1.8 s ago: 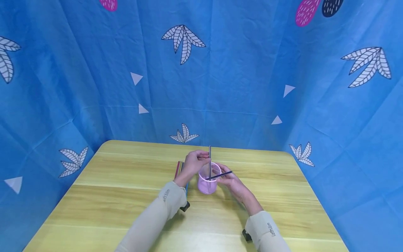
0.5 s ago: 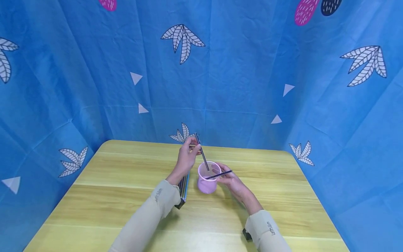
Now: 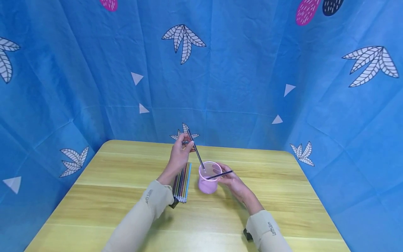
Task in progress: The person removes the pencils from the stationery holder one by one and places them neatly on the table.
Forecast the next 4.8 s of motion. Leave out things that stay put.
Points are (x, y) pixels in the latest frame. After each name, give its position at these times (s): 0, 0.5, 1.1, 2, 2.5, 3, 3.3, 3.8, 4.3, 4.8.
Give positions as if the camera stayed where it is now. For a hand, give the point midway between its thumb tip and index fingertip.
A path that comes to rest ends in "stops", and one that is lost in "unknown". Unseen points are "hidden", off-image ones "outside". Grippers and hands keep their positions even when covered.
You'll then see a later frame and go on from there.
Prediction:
dark purple striped pencil: (196, 150) (189, 151) (179, 156) (167, 171) (167, 173) (170, 175) (171, 176) (172, 178) stops
left hand: (194, 141) (186, 140) (178, 145) (170, 157) (171, 160) (175, 162) (176, 164) (177, 166) stops

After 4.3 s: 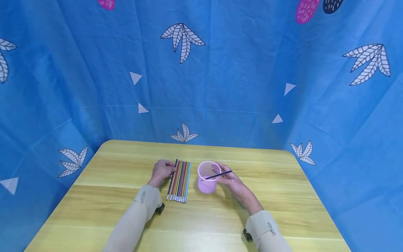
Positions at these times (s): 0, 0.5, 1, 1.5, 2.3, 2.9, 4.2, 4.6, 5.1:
left hand: (177, 167) (178, 168) (178, 168) (178, 167) (185, 159) (196, 162) (198, 164) (200, 157) (211, 154)

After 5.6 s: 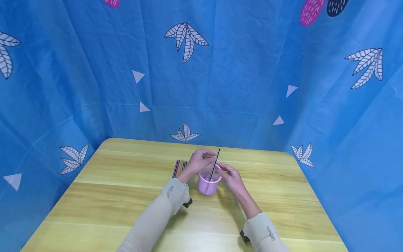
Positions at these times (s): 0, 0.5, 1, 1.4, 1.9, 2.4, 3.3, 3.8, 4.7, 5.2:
black striped pencil: (213, 169) (213, 166) (211, 163) (210, 159) (208, 155) (203, 152) (190, 149) (181, 152) (167, 161) (165, 165)
left hand: (217, 156) (218, 157) (214, 151) (212, 148) (208, 145) (203, 140) (189, 138) (181, 141) (169, 147) (168, 150)

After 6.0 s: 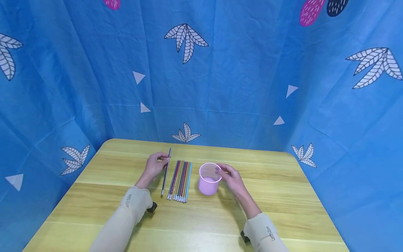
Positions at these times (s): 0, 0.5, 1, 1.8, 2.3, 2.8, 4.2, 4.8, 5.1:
black striped pencil: (166, 172) (168, 174) (168, 175) (170, 176) stops
left hand: (171, 157) (173, 160) (173, 162) (175, 164) stops

